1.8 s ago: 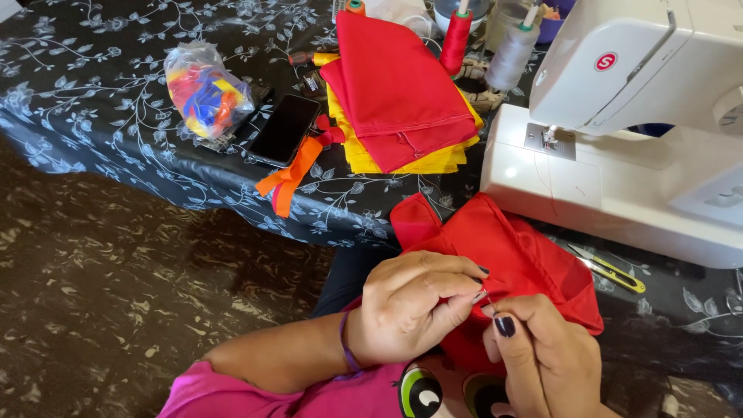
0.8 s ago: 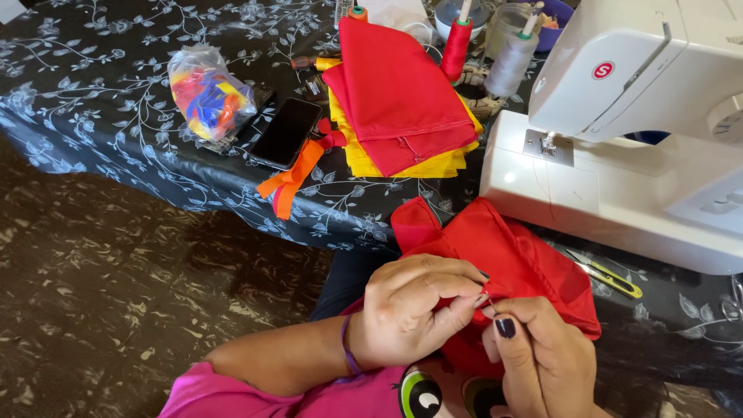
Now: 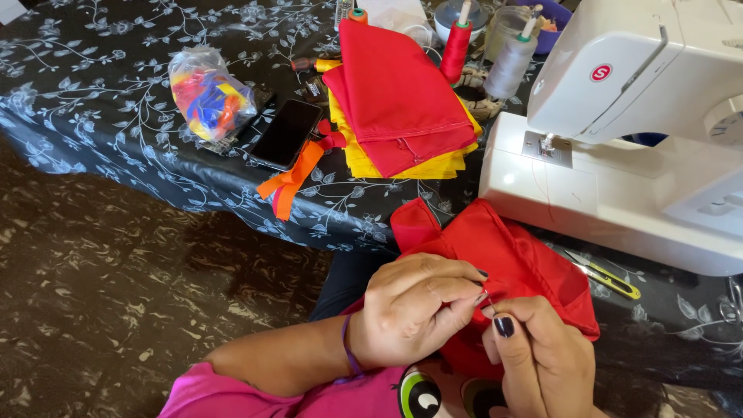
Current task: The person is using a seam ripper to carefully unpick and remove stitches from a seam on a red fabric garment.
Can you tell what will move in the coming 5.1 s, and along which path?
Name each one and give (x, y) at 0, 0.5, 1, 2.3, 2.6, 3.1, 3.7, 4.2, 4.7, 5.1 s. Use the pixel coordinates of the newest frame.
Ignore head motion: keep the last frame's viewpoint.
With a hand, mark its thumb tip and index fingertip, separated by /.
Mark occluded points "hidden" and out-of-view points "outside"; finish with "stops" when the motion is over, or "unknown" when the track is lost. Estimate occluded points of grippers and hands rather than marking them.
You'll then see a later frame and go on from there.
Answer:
blue-handled seam ripper: (495, 309) (494, 308) (532, 323) (523, 312) (523, 309) (522, 320) (504, 311) (504, 311) (505, 306) (507, 304)
left hand: (479, 290)/(475, 291) (479, 291)/(475, 291) (481, 292)/(478, 296) (482, 285)/(488, 304) (480, 286)/(483, 296) (484, 280)/(487, 288) (490, 280)/(491, 286) (493, 285)/(495, 297) (496, 279)/(494, 291) (497, 279)/(494, 290)
right hand: (508, 320)/(486, 318) (507, 319)/(485, 317) (543, 323)/(517, 325) (512, 303)/(501, 297) (510, 297)/(502, 292) (515, 319)/(518, 303) (505, 320)/(506, 305) (512, 325)/(503, 321) (515, 318)/(506, 323) (519, 316)/(508, 316)

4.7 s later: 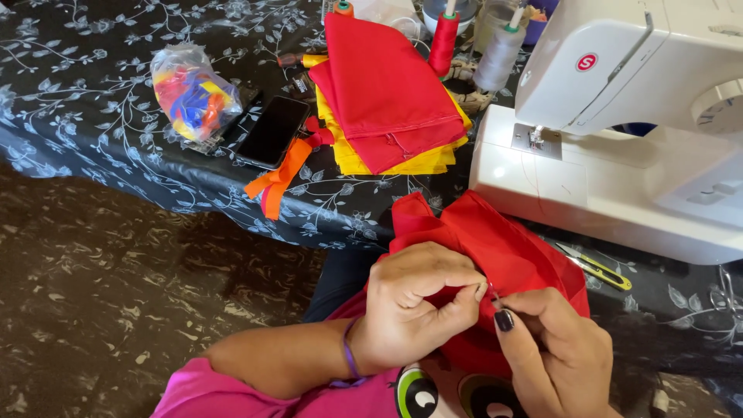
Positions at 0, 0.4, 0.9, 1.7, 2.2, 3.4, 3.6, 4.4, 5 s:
blue-handled seam ripper: (498, 303) (500, 301) (500, 300) (512, 314) (500, 303) (507, 303) (503, 301) (499, 305) (502, 309)

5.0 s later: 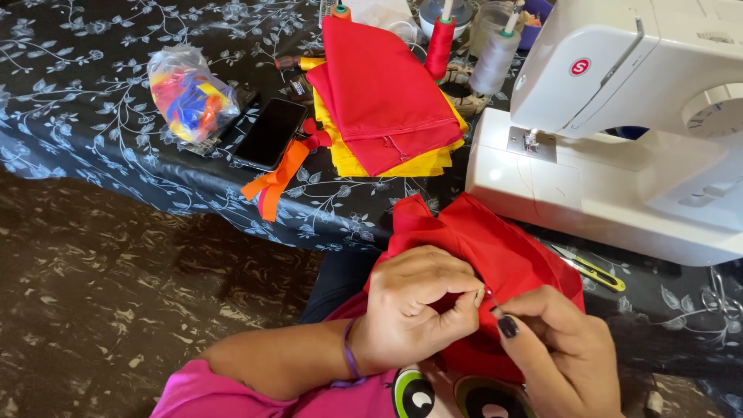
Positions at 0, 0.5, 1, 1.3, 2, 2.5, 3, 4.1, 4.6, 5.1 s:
blue-handled seam ripper: (498, 310) (498, 303) (499, 306) (523, 316) (506, 299) (500, 305) (540, 316) (502, 304) (503, 302) (551, 302)
right hand: (509, 320)/(500, 330) (507, 309)/(500, 322) (506, 314)/(499, 328) (529, 325)/(515, 323) (514, 307)/(505, 318) (507, 312)/(500, 325) (540, 325)/(528, 320) (510, 311)/(502, 321) (512, 310)/(504, 321) (553, 309)/(534, 310)

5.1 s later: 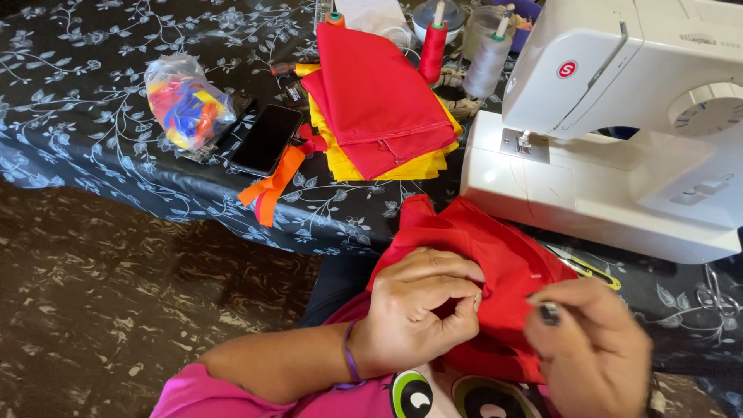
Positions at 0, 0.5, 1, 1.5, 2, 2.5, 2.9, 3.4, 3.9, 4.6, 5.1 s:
blue-handled seam ripper: (543, 302) (494, 301) (499, 299) (495, 301) (496, 300) (527, 289) (527, 283) (516, 293) (517, 292) (496, 309) (495, 305)
right hand: (545, 309)/(527, 310) (505, 308)/(499, 317) (507, 309)/(503, 315) (503, 309)/(497, 319) (506, 310)/(500, 318) (508, 289)/(508, 282) (512, 282)/(504, 286) (505, 297)/(497, 299) (504, 294)/(496, 292) (506, 318)/(490, 331) (501, 315)/(491, 328)

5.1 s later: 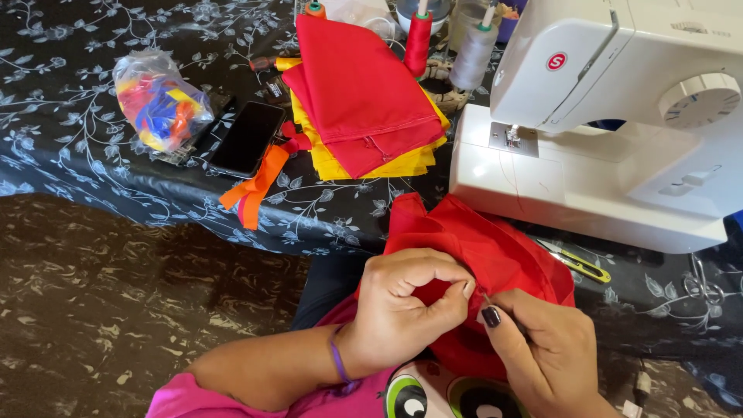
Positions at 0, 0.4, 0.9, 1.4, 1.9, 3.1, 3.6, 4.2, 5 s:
blue-handled seam ripper: (488, 302) (519, 313) (491, 302) (491, 304) (490, 303) (486, 302) (491, 305) (490, 304) (531, 298)
right hand: (494, 312)/(483, 325) (522, 323)/(503, 343) (497, 305)/(494, 346) (498, 307)/(502, 349) (494, 309)/(498, 349) (493, 309)/(505, 343) (502, 314)/(499, 345) (498, 312)/(502, 347) (513, 295)/(504, 296)

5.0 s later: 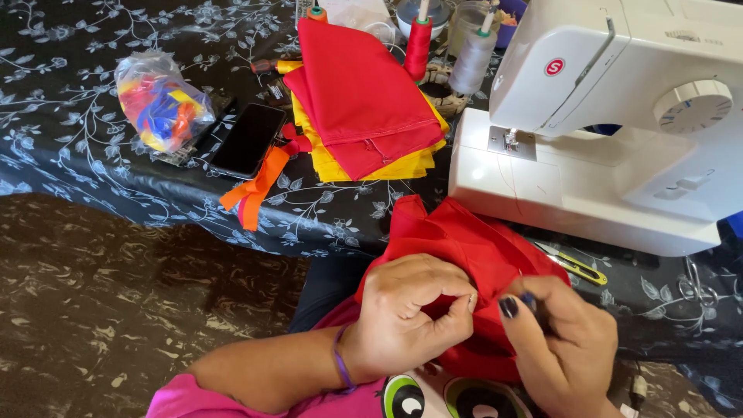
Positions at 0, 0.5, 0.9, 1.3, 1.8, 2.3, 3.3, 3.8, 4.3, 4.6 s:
red fabric garment: (483, 269) (484, 268) (485, 268) (496, 270) (504, 273) (502, 272) (495, 269) stops
blue-handled seam ripper: (528, 301) (522, 296) (519, 291) (485, 315) (492, 309) (487, 308) (495, 310) (492, 311) (504, 318) (526, 331)
right hand: (510, 297)/(501, 298) (508, 295)/(496, 290) (508, 291)/(495, 286) (501, 321)/(480, 326) (503, 316)/(485, 320) (499, 317)/(483, 321) (508, 316)/(491, 327) (505, 316)/(491, 330) (513, 322)/(495, 331) (528, 330)/(506, 341)

